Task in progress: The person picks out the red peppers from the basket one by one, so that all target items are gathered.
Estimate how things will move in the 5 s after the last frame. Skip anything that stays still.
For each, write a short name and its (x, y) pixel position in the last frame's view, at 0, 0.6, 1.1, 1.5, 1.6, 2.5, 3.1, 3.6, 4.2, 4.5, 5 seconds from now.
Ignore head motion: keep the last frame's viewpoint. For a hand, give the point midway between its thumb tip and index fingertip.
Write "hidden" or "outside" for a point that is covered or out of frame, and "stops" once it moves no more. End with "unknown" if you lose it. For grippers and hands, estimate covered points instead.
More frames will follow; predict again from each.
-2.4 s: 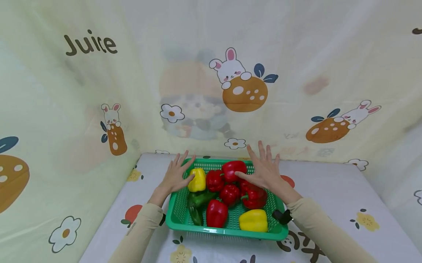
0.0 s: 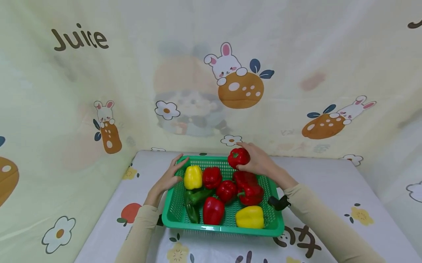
red bell pepper: (239, 158) (252, 153) (269, 148) (281, 154) (283, 157) (295, 166) stops
right hand: (243, 154) (258, 151) (274, 146) (287, 151) (289, 154) (302, 165) (302, 165) (300, 157) (264, 174) (256, 186) (251, 191)

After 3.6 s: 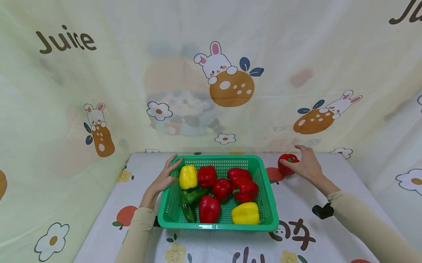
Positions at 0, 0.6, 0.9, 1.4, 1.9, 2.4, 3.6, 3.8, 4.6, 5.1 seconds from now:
red bell pepper: (246, 191) (246, 191) (246, 191) (244, 191) (244, 190) (245, 182) (276, 169) (281, 170) (293, 174) (296, 178)
right hand: (292, 152) (258, 170) (250, 183) (246, 188) (246, 187) (247, 180) (280, 165) (285, 166) (297, 171) (300, 174)

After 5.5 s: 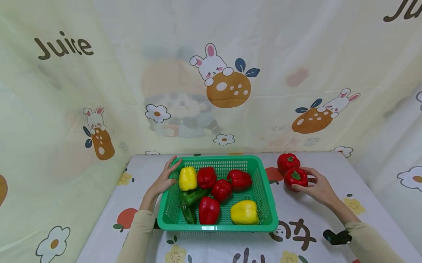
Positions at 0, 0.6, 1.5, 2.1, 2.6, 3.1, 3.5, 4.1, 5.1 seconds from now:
right hand: (300, 174) (301, 176) (301, 176) (304, 173) (301, 168) (295, 165) (285, 163) (261, 161) (242, 170)

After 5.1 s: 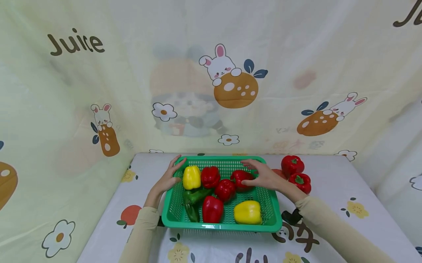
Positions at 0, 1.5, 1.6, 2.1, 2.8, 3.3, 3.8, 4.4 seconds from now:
red bell pepper: (243, 180) (240, 176) (240, 175) (241, 172) (263, 162) (284, 170) (295, 185) (303, 198)
right hand: (247, 170) (245, 174) (245, 172) (249, 169) (271, 161) (292, 167) (302, 184) (309, 195)

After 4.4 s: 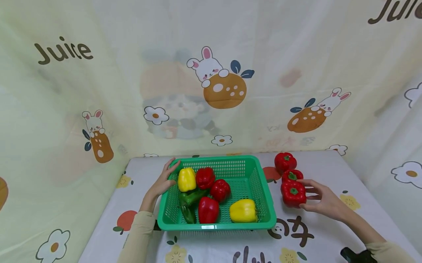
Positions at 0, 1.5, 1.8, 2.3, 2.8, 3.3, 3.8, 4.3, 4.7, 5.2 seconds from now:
red bell pepper: (293, 193) (303, 197) stops
right hand: (301, 190) (308, 191) (309, 187) (298, 175) (272, 166) (241, 170) (222, 167) (216, 171) stops

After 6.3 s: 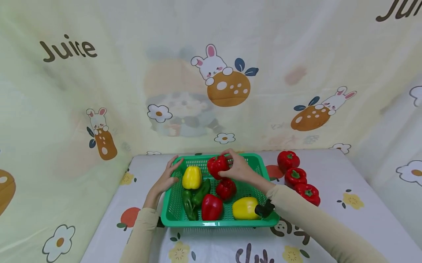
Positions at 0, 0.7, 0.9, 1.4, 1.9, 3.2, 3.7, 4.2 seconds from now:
red bell pepper: (218, 167) (246, 155) (254, 153) (274, 146) (300, 143) (310, 160) stops
right hand: (226, 162) (255, 152) (262, 151) (282, 144) (306, 141) (318, 158) (317, 160) (314, 161)

